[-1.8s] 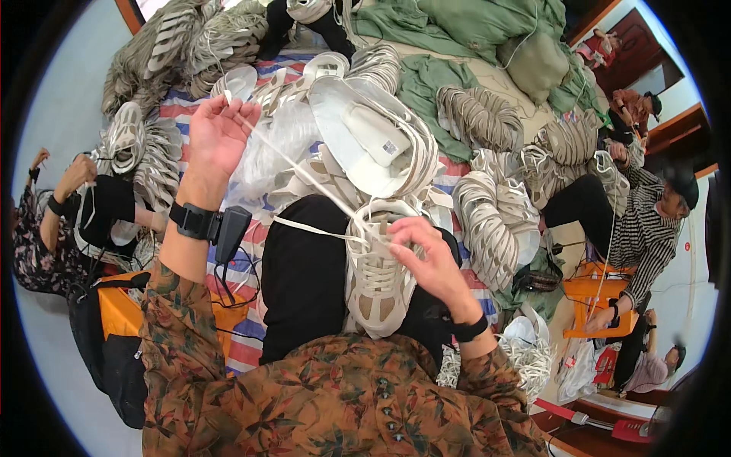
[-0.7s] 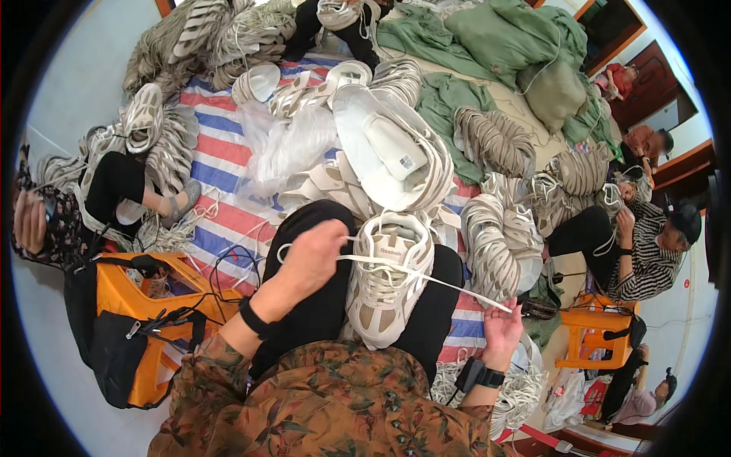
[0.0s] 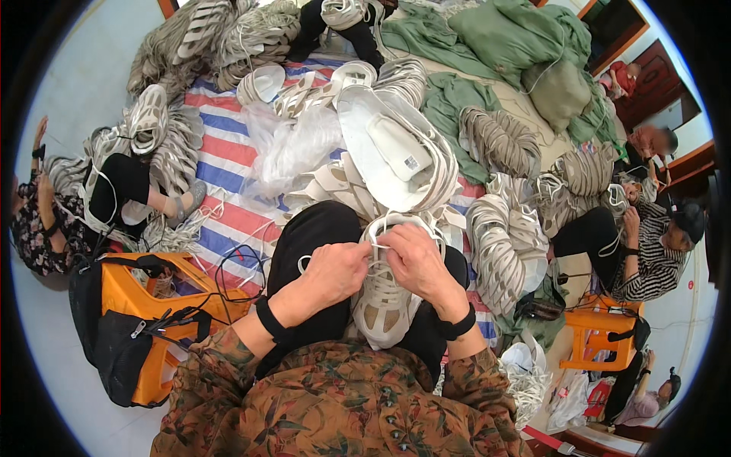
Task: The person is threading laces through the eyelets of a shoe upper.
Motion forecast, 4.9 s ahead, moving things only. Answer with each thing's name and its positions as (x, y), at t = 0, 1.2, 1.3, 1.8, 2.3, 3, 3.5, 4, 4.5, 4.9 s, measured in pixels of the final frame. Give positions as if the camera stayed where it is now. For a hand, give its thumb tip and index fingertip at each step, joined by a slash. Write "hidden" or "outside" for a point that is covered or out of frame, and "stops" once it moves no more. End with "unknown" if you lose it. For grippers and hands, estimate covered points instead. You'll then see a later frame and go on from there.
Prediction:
white and tan shoe upper: (387, 283) (398, 281) (398, 281) (398, 281) (399, 285) (397, 284) (393, 286) (392, 282) (392, 282) (393, 250)
white shoelace: (380, 257) (405, 275) (403, 274) (392, 272) (407, 277) (406, 279) (406, 278) (387, 252) (381, 250) (375, 227)
left hand: (364, 259)/(365, 255) (366, 264)/(370, 258) (377, 251)/(385, 240) (341, 203)/(341, 184) (402, 261)/(405, 254) (404, 267)/(412, 257) (405, 267)/(409, 260) (276, 183)/(269, 182) (314, 251)/(308, 242) (364, 314)/(349, 301)
right hand: (390, 249)/(383, 242) (505, 262)/(501, 259) (480, 262)/(475, 261) (428, 273)/(428, 266) (426, 276)/(427, 278) (426, 276)/(430, 283) (418, 268)/(422, 276) (424, 298)/(425, 278) (418, 317)/(425, 272) (428, 251)/(427, 228)

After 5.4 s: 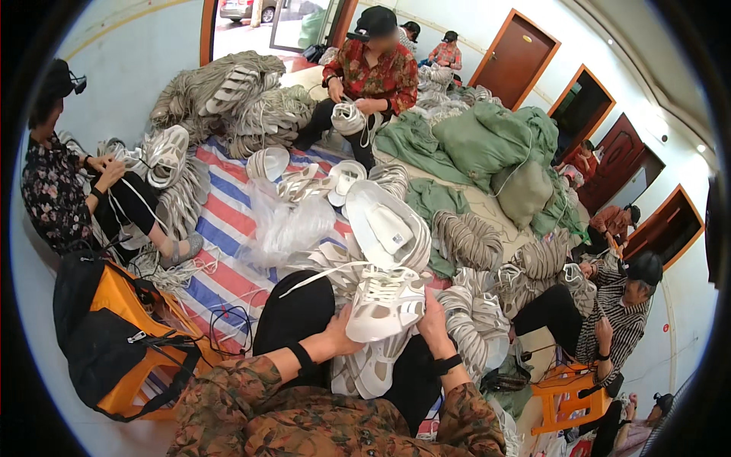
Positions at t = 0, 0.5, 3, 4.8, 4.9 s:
white and tan shoe upper: (388, 302) (370, 267) (351, 260) stops
white shoelace: (379, 287) (398, 309) hidden hidden hidden
white and tan shoe upper: (375, 366) (394, 352) (359, 342) stops
left hand: (369, 337)/(375, 313) (380, 350)/(377, 317) (369, 323)/(360, 287) (342, 291)/(336, 297) (342, 292)/(335, 294)
right hand: (410, 300)/(421, 276) (428, 238)/(433, 226) (464, 411)/(471, 409) unknown

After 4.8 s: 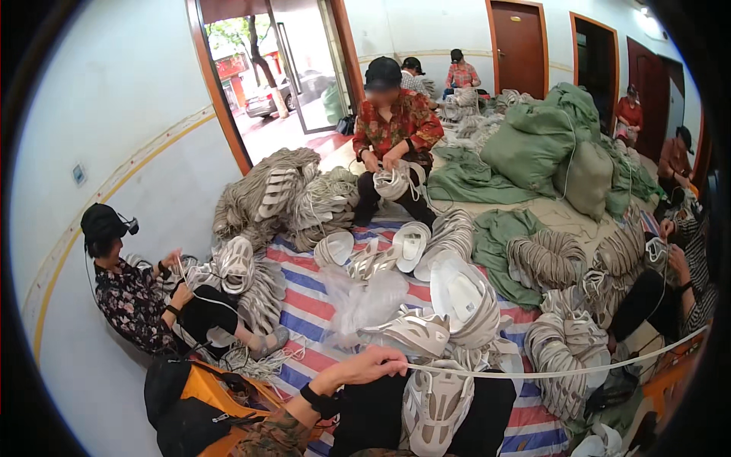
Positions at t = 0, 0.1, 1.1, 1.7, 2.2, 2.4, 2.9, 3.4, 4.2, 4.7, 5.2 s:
white and tan shoe upper: (436, 406) (436, 406) (436, 406) (437, 407) (436, 408) (437, 407) (438, 409) (437, 407) (449, 393) (454, 374) (445, 380)
white shoelace: (548, 375) (541, 369) (436, 422) (439, 417) (439, 420) (439, 419) (439, 420) (437, 418) (445, 403) (454, 373) (448, 382)
left hand: (399, 365)/(397, 370) (401, 366)/(397, 368) (433, 421)/(427, 428) (433, 394)/(416, 382) (424, 412)/(413, 391) (425, 412)/(414, 391) (425, 413)/(414, 390) (426, 411)/(414, 389) (440, 394)/(426, 375) (447, 360)/(449, 347) (433, 380)/(422, 371)

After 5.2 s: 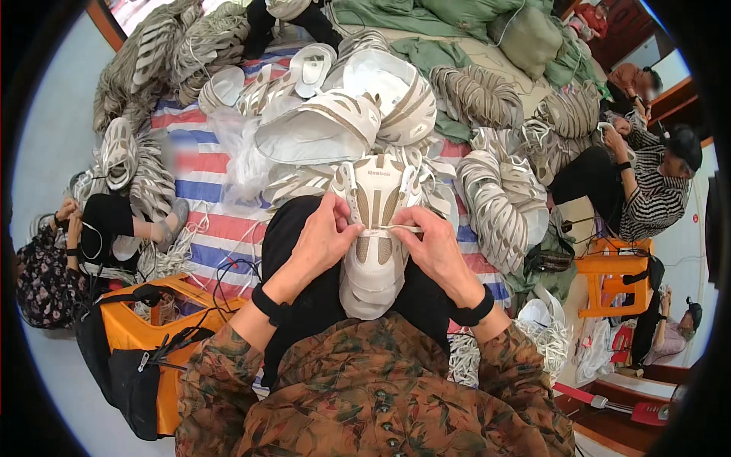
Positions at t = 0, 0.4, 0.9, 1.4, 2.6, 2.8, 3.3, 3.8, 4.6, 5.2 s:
white and tan shoe upper: (375, 226) (376, 219) (377, 222) (379, 221) (383, 208) (384, 208) (384, 219) (380, 217) (391, 210) (381, 223)
white shoelace: (382, 231) (383, 229) (375, 235) (380, 233) (364, 228) (361, 228) (366, 234) (386, 235) (369, 228) (306, 201)
left hand: (361, 227)/(344, 216) (364, 228)/(346, 216) (363, 228)/(346, 216) (363, 231)/(348, 216) (356, 228)/(352, 216) (362, 229)/(356, 220) (362, 233)/(357, 226) (372, 238)/(375, 225) (370, 227)/(363, 219) (80, 110)/(78, 108)
right hand: (397, 231)/(399, 223) (398, 228)/(400, 224) (390, 235)/(394, 229) (395, 234)/(399, 227) (382, 234)/(387, 222) (384, 237)/(384, 223) (381, 229)/(380, 223) (390, 231)/(388, 223) (383, 221)/(382, 218) (371, 239)/(381, 228)

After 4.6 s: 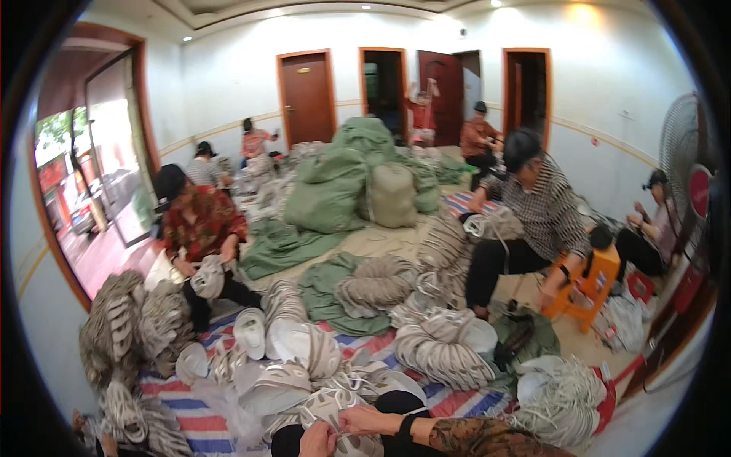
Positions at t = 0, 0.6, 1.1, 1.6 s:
white and tan shoe upper: (340, 418) (340, 428) (329, 441) (329, 441)
white shoelace: (339, 433) (291, 434) (317, 450) outside
left hand: (338, 432)/(331, 430) (96, 377)/(93, 374) (98, 372)/(100, 374) unknown
right hand: (346, 425)/(346, 423) (345, 438)/(348, 429) (483, 294)/(487, 287) (529, 107)/(529, 100)

